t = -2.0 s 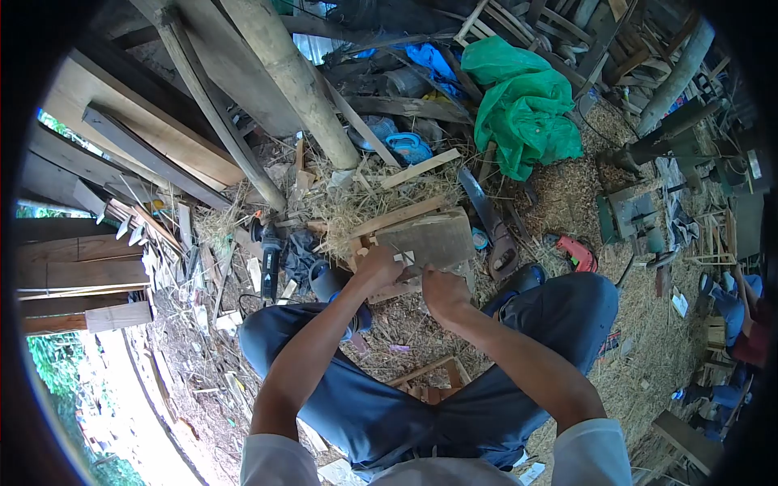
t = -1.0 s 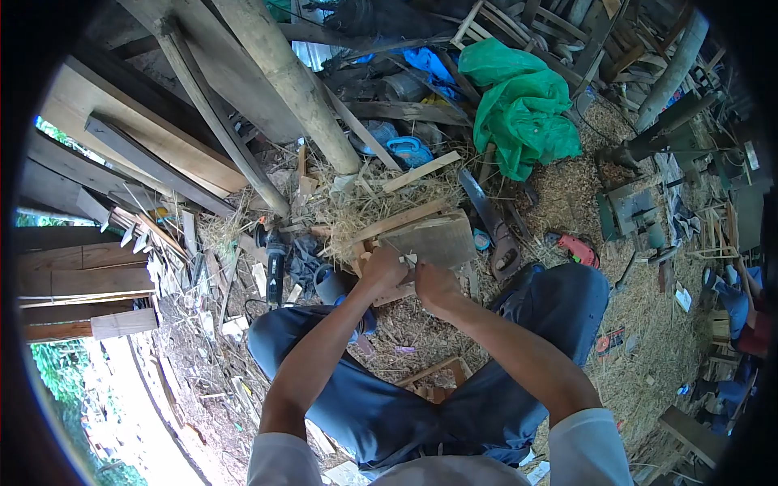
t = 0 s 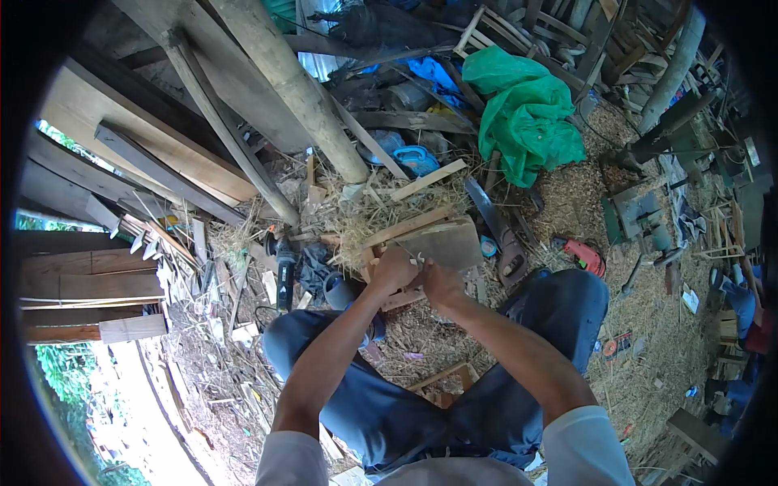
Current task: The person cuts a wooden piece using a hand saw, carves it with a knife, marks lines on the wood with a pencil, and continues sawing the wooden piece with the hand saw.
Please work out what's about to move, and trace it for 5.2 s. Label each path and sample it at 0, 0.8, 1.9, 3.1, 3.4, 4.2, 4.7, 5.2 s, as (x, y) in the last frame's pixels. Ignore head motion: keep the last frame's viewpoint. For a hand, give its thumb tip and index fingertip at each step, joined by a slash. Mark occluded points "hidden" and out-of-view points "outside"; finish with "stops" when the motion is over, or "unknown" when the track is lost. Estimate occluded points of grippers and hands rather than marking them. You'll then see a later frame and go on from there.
knife with a black handle: (421, 264) (427, 269) (425, 263) (431, 277) (423, 269) (425, 264) (457, 201) (464, 179)
small pale wooden piece: (413, 261) (416, 266) (418, 257) (422, 269) hidden hidden (424, 245) (437, 235)
left hand: (411, 262)/(405, 260) (411, 273)/(408, 269) (416, 264)/(405, 260) (414, 283)/(410, 282) (420, 282)/(416, 286) (423, 278)/(418, 283) (424, 255)/(420, 242) (433, 250)/(432, 235)
right hand: (428, 273)/(430, 269) (432, 289)/(436, 284) (431, 277)/(435, 270) (446, 296)/(446, 285) (438, 288)/(442, 282) (437, 280)/(439, 284) (462, 232)/(468, 226) (450, 229)/(446, 206)

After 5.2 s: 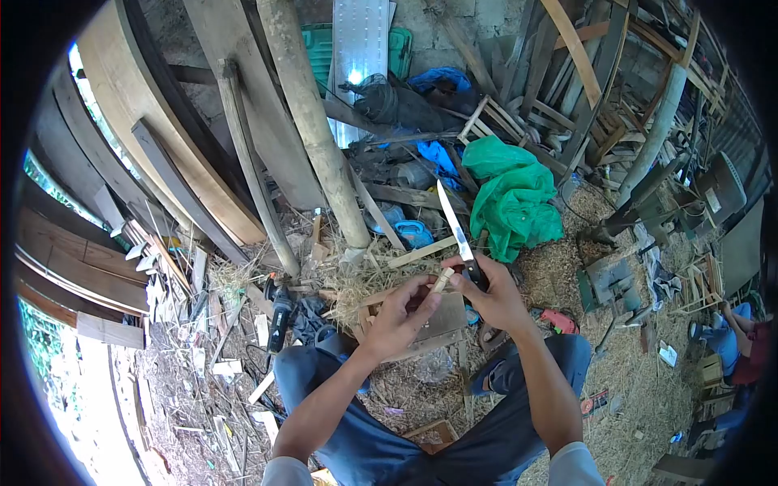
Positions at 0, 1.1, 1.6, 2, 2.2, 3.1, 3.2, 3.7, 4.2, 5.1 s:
knife with a black handle: (463, 244) (444, 242) (446, 242) (429, 318) (427, 329) (417, 336) (418, 338) (424, 333) (415, 324) (420, 330)
small pale wooden piece: (440, 284) (414, 288) (418, 287) (406, 315) (406, 320) stops
left hand: (436, 295)/(435, 285) (410, 288)/(420, 287) (413, 286)/(427, 286) (402, 322)/(404, 312) (402, 328)/(396, 321) stops
right hand: (450, 279)/(448, 263) (434, 279)/(432, 260) (437, 272)/(437, 264) (432, 324)/(438, 324) (434, 348)/(438, 345) (428, 354)/(428, 344) (428, 351)/(429, 339) (426, 354)/(427, 337) (419, 342)/(421, 333) (424, 350)/(426, 340)

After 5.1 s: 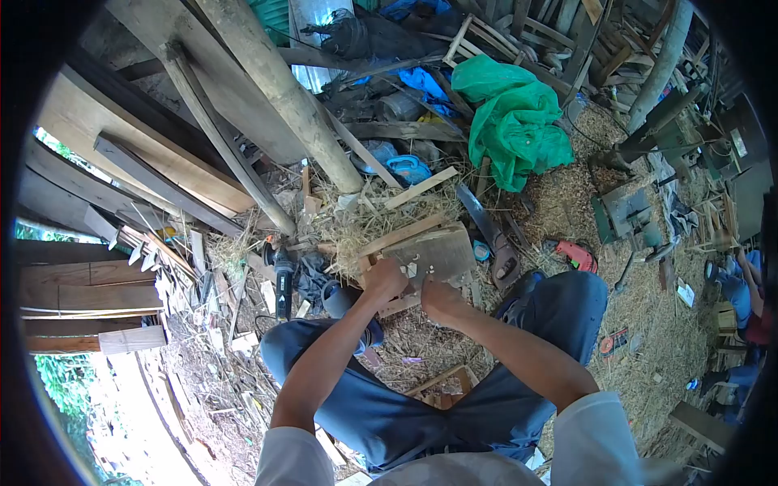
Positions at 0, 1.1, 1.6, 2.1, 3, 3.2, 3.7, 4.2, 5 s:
left hand: (405, 276)/(393, 273) (409, 274)/(397, 268) (409, 272)/(398, 267) (408, 285)/(397, 281) (401, 283)/(398, 284) (402, 288)/(399, 289) (407, 286)/(402, 290) (406, 281)/(400, 285) (412, 279)/(405, 282)
right hand: (430, 302)/(431, 289) (427, 294)/(432, 278) (425, 281)/(428, 276) (433, 299)/(432, 289) (427, 295)/(428, 285) (431, 306)/(431, 297) (422, 290)/(425, 285) (433, 299)/(428, 285) (431, 293)/(432, 293)

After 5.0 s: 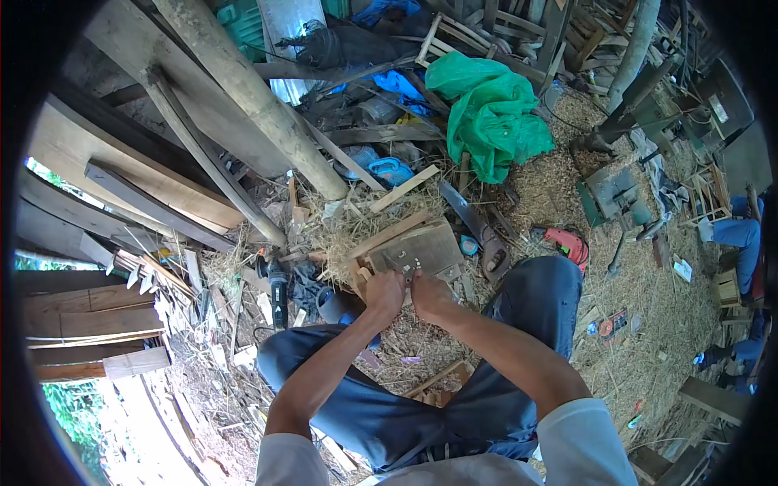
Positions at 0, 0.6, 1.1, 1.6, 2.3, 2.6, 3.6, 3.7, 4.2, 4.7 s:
knife with a black handle: (402, 273) (403, 269) (403, 186) (424, 162) (421, 187) (413, 250) (410, 290) (410, 290) (402, 279) (395, 274)
small pale wooden piece: hidden hidden (389, 234) (362, 248) (378, 258) (377, 256) (389, 269) stops
left hand: (399, 277)/(393, 282) (400, 281)/(396, 283) (386, 253)/(376, 243) (375, 267)/(350, 239) (379, 268)/(375, 253) (372, 257)/(368, 250) (388, 275)/(381, 262) stops
right hand: (419, 290)/(421, 289) (418, 277)/(421, 279) (391, 221)/(409, 215) (391, 229)/(393, 211) (401, 236)/(410, 233) (409, 262)/(416, 265) (420, 307)/(422, 297) (420, 306)/(422, 297) (407, 290)/(409, 287) (409, 292)/(406, 287)

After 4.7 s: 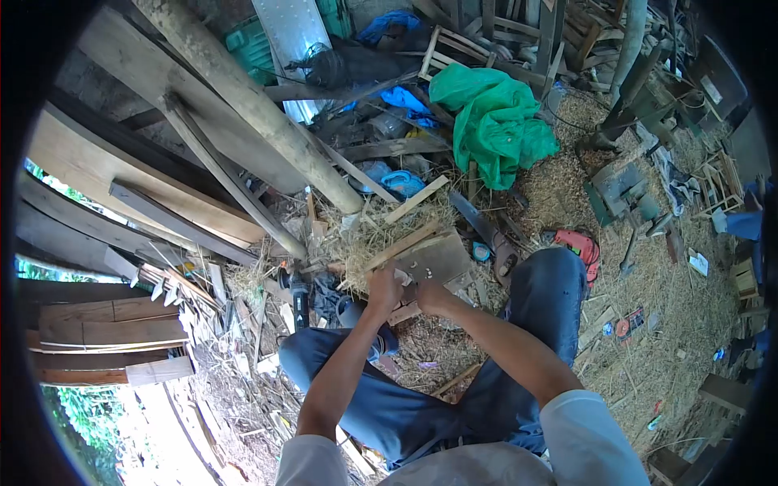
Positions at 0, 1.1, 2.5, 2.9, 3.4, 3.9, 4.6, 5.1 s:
knife with a black handle: (410, 282) (428, 253) (399, 227) (416, 272) (404, 277) stops
small pale wooden piece: (401, 277) (397, 274) (372, 236) (385, 250) (453, 251) (500, 245) (397, 260) (431, 272)
hand saw with a brown handle: (485, 233) (485, 233) (485, 233) (485, 233) (485, 233) (482, 219) (450, 221) (449, 226)
left hand: (399, 280)/(397, 265) (395, 278)/(391, 264) (351, 240)/(354, 234) (371, 245)/(372, 241) (451, 239)/(447, 237) (500, 230)/(498, 231) (401, 268)/(391, 253) (419, 286)/(420, 269)
right hand: (420, 297)/(418, 293) (427, 270)/(435, 268) (398, 258)/(406, 256) (430, 278)/(429, 266) (506, 247)/(505, 242) (505, 256)/(508, 241) (473, 229)/(486, 217) (497, 239)/(508, 250)

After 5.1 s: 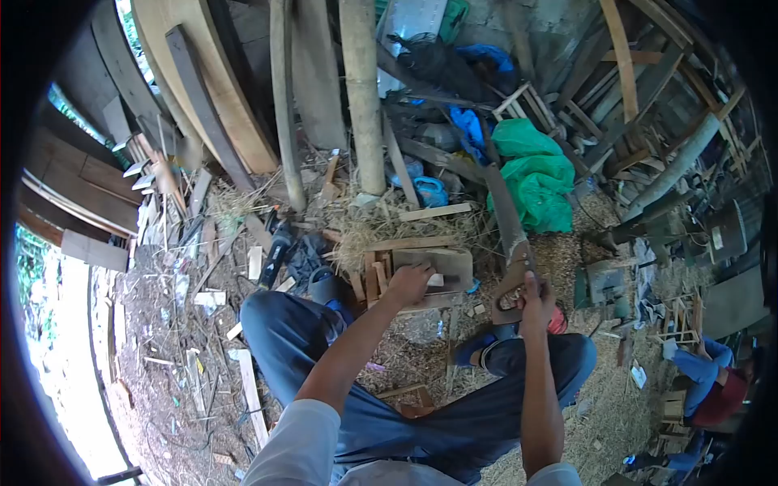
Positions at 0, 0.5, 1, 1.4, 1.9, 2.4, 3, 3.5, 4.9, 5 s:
small pale wooden piece: (433, 279) (382, 266) (447, 264) (445, 262) (439, 261) (437, 262) (437, 262) (437, 262) hidden hidden
hand saw with a brown handle: (512, 241) (467, 231) (489, 254) (478, 247) (480, 263) (462, 235) stops
short tan wooden strip: (381, 277) (381, 277) (381, 277) (381, 277) (381, 277) (381, 277) (380, 260) (387, 293) (450, 263) (463, 261)
thin dark pencil: hidden hidden hidden hidden hidden hidden hidden (400, 308) (473, 259) (485, 262)
left hand: (421, 286)/(430, 272) (381, 274)/(374, 266) (450, 273)/(451, 255) (447, 268)/(446, 253) (431, 266)/(432, 250) (367, 274)/(376, 260) (366, 243)/(367, 241) (393, 293)/(390, 289) (440, 248)/(442, 243) (448, 251)/(448, 241)
right hand: (529, 271)/(529, 285) (486, 258)/(488, 269) (498, 286)/(501, 292) (490, 280)/(490, 286) (490, 280)/(494, 281) (473, 269)/(473, 262) (415, 277)/(411, 272) (398, 307)/(399, 300) (462, 273)/(460, 272) (480, 268)/(477, 268)

